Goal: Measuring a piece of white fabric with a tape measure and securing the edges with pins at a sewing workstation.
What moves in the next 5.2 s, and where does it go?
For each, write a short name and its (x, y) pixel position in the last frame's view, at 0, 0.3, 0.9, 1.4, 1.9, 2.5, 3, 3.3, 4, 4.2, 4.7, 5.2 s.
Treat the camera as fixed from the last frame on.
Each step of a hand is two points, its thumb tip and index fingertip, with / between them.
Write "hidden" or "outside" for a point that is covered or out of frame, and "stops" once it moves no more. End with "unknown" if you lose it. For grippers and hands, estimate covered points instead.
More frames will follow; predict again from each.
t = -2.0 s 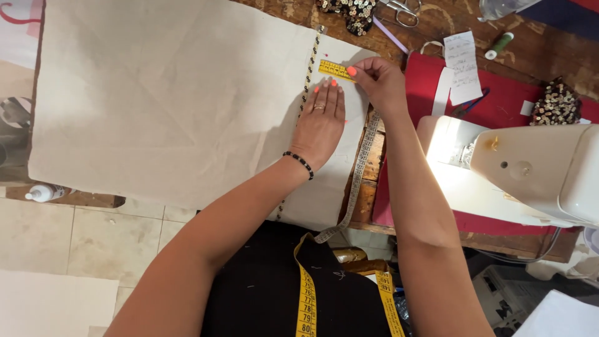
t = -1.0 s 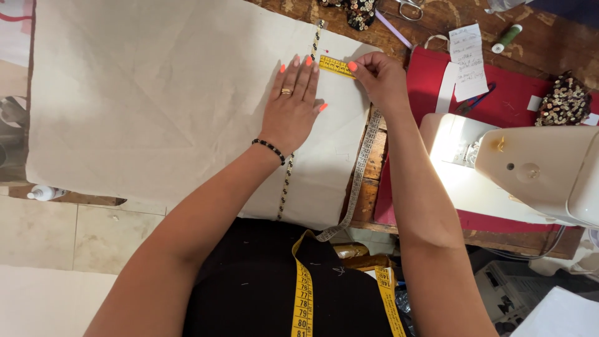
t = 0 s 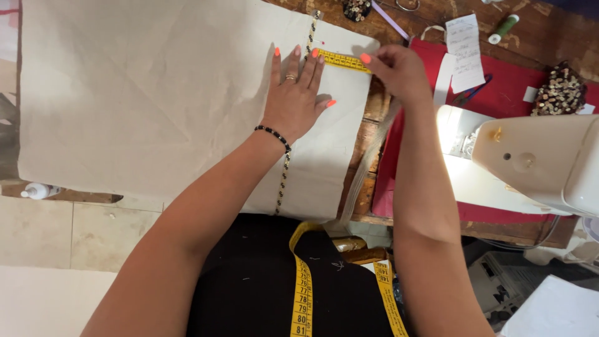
yellow tape measure: (314, 226) (315, 202) (315, 204) (314, 205) (297, 211) (265, 285) (291, 225) (269, 260) (284, 237) (277, 228) stops
left hand: (332, 100)/(321, 58) (334, 100)/(322, 59) (333, 100)/(321, 60) (331, 96)/(321, 58) (263, 133)/(272, 114) (334, 247)/(350, 224) (273, 277)/(281, 266) (263, 271)/(267, 263) (295, 207)/(306, 176) (294, 216)/(302, 185) (282, 206)/(301, 187) (274, 214)/(295, 203)
right hand: (361, 55)/(369, 65) (388, 69)/(389, 68) (386, 70)/(389, 68) (382, 69)/(389, 70) (479, 232)/(473, 194) (375, 239)/(374, 222) outside outside (346, 128)/(348, 126) stops

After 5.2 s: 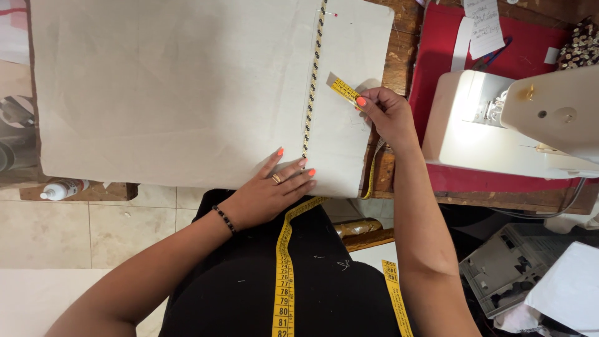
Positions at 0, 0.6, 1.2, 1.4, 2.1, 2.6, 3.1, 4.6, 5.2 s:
yellow tape measure: (298, 211) (299, 209) (298, 208) (296, 209) (295, 210) (290, 209) (285, 205) (288, 224) (308, 220)
left hand: (292, 197)/(313, 183) (299, 194)/(304, 190) (298, 194)/(302, 189) (296, 196)/(301, 191) (298, 200)/(300, 193) (297, 200)/(300, 192) (294, 199)/(298, 193) (295, 199)/(300, 197) (296, 196)/(304, 194)
right hand: (359, 101)/(360, 99) (359, 101)/(360, 99) (360, 103)/(361, 103) (368, 165)/(367, 170) (361, 251)/(359, 244) (360, 244)/(358, 238) (353, 239)/(351, 232) (379, 272)/(375, 264) outside

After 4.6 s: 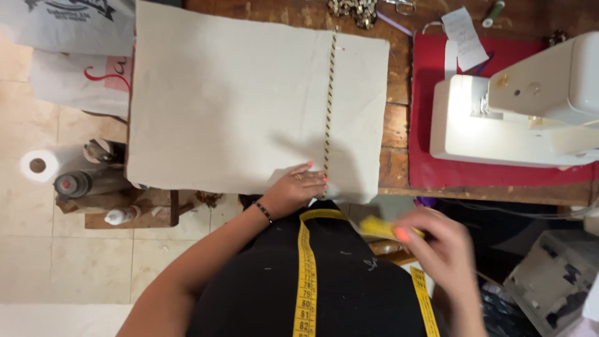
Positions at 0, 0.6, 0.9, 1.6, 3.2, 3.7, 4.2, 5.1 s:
yellow tape measure: (316, 214) (333, 192) (334, 188) (334, 188) (334, 188) (338, 182) (330, 220) (394, 261)
black and gold trim ribbon: (329, 108) (329, 108) (329, 108) (331, 106) (296, 91) outside stops
left hand: (321, 189)/(325, 188) (321, 190)/(328, 187) (323, 187)/(328, 185) (285, 146)/(289, 143) (296, 46)/(293, 25) (342, 120)/(348, 89) outside (371, 245)/(385, 208)
right hand: (399, 232)/(395, 227) (476, 276)/(490, 307) (362, 68)/(361, 73) (370, 35)/(371, 41) (381, 32)/(382, 26) (367, 160)/(361, 152) outside (365, 199)/(366, 202)

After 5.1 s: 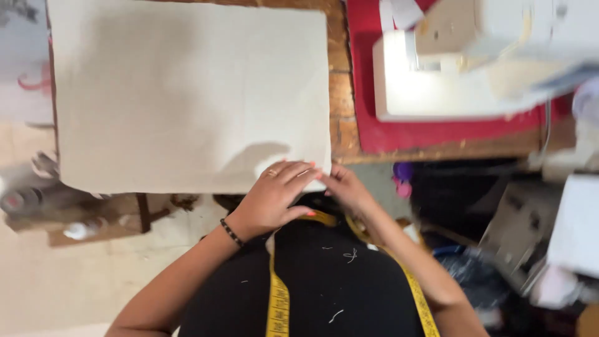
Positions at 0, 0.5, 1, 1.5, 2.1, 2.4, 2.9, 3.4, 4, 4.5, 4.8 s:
white fabric piece: (195, 98) (224, 161) (329, 249) (377, 192) (345, 205) (370, 228) (310, 140) (253, 149) (281, 163) (309, 167) (318, 170)
left hand: (313, 214)/(321, 173) (214, 259)/(224, 248) unknown
right hand: (314, 173)/(317, 176) (354, 111)/(344, 113) (471, 223)/(456, 227) (469, 164)/(463, 163) (408, 218)/(407, 219) (434, 238)/(424, 231) (454, 151)/(457, 146) (349, 143)/(344, 138) (348, 143)/(345, 137) (356, 137)/(346, 135) (352, 138)/(341, 135)

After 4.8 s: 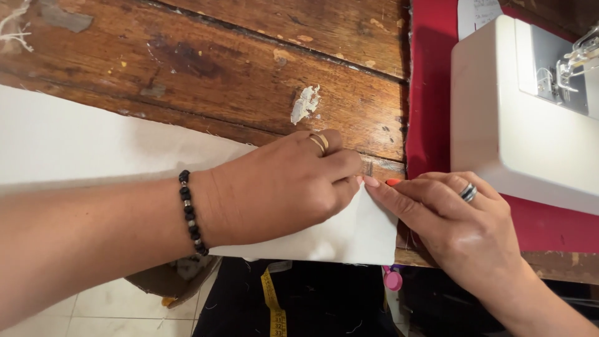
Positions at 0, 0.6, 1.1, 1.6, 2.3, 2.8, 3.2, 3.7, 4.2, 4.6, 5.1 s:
white fabric piece: (299, 243) (301, 249) (284, 250) (254, 227) (243, 228) (254, 231) (261, 235) (249, 237) (211, 228) (213, 226) (217, 225)
left hand: (330, 170)/(331, 185) (328, 177)/(322, 194) (346, 180)/(334, 185) (282, 166)/(329, 165) (245, 153)/(299, 166) (270, 158)/(277, 179) (281, 167)/(297, 169) (280, 172)/(292, 167) (213, 152)/(262, 153) (231, 155)/(246, 160) (233, 159)/(247, 157)
right hand: (394, 192)/(373, 180) (417, 205)/(397, 192) (410, 192)/(397, 170) (348, 186)/(347, 164) (366, 189)/(346, 166) (391, 190)/(336, 173) (395, 191)/(358, 181) (352, 198)/(349, 139) (313, 173)/(293, 157) (315, 177)/(289, 167) (380, 195)/(352, 177)

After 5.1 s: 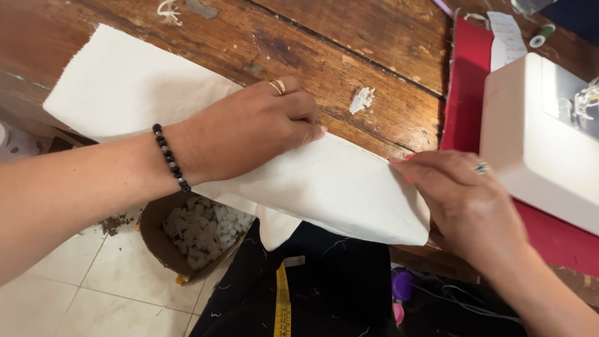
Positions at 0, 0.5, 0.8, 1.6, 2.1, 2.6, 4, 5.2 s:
white fabric piece: (281, 183) (277, 180) (270, 181) (268, 178) (260, 177) (258, 178) (268, 194) (244, 168)
left hand: (305, 130)/(315, 132) (297, 122)/(333, 124) (281, 116)/(314, 117) (296, 126)/(298, 121) (236, 92)/(272, 99) (225, 91)/(251, 93) (277, 158)/(260, 95) (143, 96)/(106, 18)
right hand: (419, 179)/(399, 158) (341, 144)/(338, 109) (351, 141)/(332, 130) (363, 147)/(351, 103) (296, 127)/(295, 96) (286, 122)/(290, 123) (296, 132)/(270, 117) (374, 175)/(344, 144)

